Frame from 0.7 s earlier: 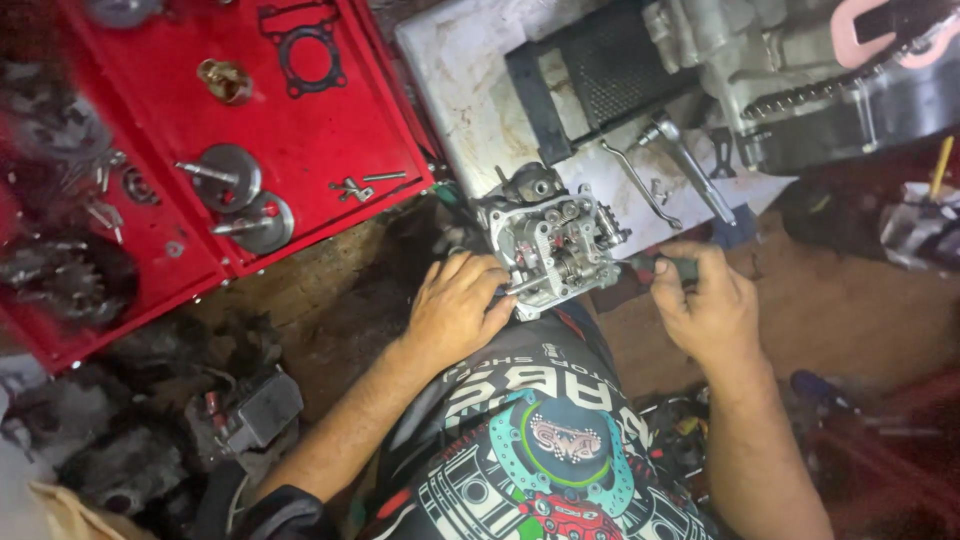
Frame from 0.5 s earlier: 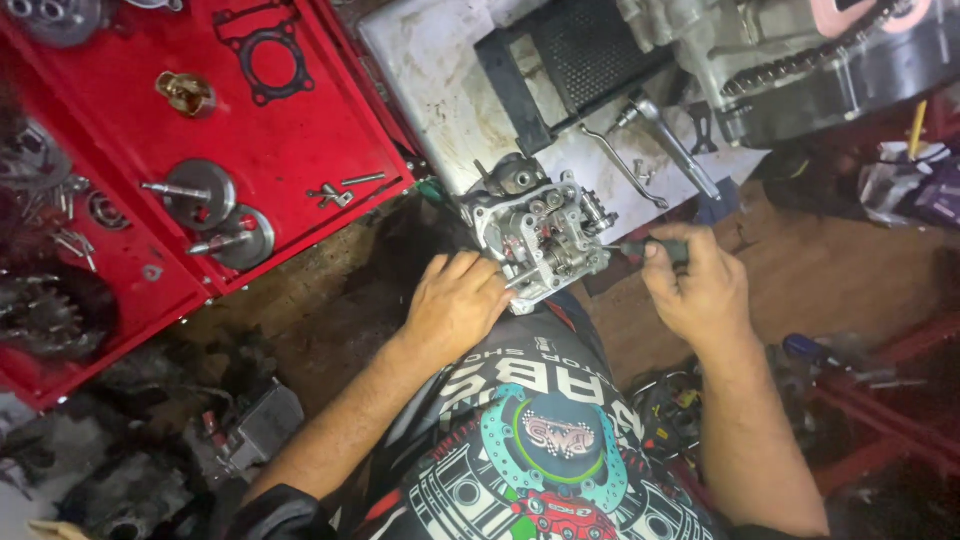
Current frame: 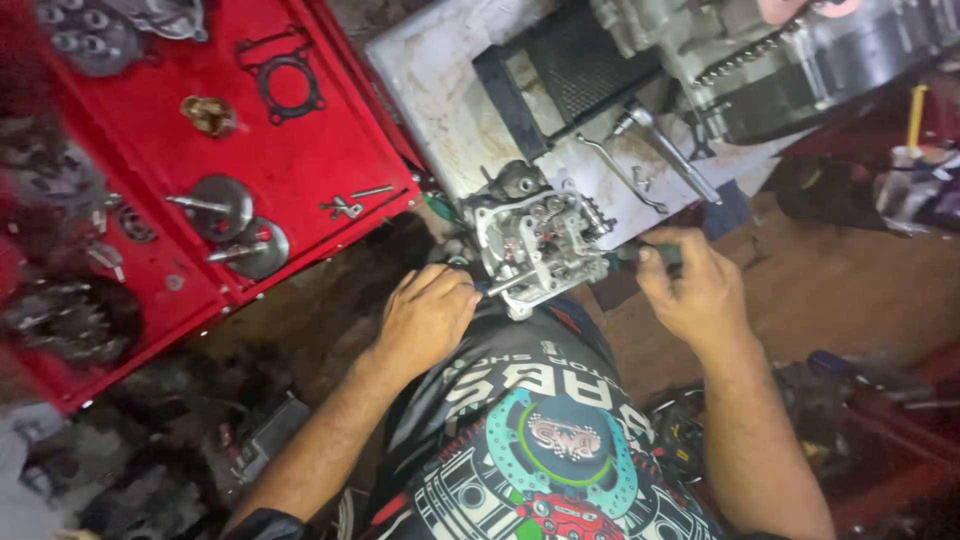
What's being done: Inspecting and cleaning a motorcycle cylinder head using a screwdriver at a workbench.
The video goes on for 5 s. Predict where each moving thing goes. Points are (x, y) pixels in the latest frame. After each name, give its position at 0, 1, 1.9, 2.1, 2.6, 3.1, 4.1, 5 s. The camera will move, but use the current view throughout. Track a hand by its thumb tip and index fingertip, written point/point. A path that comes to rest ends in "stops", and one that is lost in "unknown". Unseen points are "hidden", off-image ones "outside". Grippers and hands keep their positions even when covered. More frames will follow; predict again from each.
green-handled screwdriver: (636, 256) (604, 268) hidden hidden hidden (601, 262) (490, 229) (639, 282)
steel rocker shaft: (507, 283) hidden (358, 167) stops
metal rocker arm: (561, 266) (561, 266) (554, 265) (554, 270) (557, 270) (561, 262) (334, 214) (315, 189)
aluminium cylinder head: (537, 241) (537, 241) (541, 246) (543, 247) (546, 244) (535, 235) (495, 258) (534, 243)
left hand: (479, 296)/(472, 296) (351, 203)/(341, 201) (531, 276)/(547, 251) (534, 281)/(541, 256) (543, 289)/(532, 265) (559, 283)/(546, 256) (366, 231)/(339, 193) (324, 213)/(311, 192)
right hand: (647, 250)/(652, 241) (605, 281)/(606, 260) (563, 282)/(565, 250) (563, 281)/(564, 253) (564, 284)/(566, 259) (572, 281)/(568, 252) (478, 248)/(455, 184) (620, 281)/(627, 256)

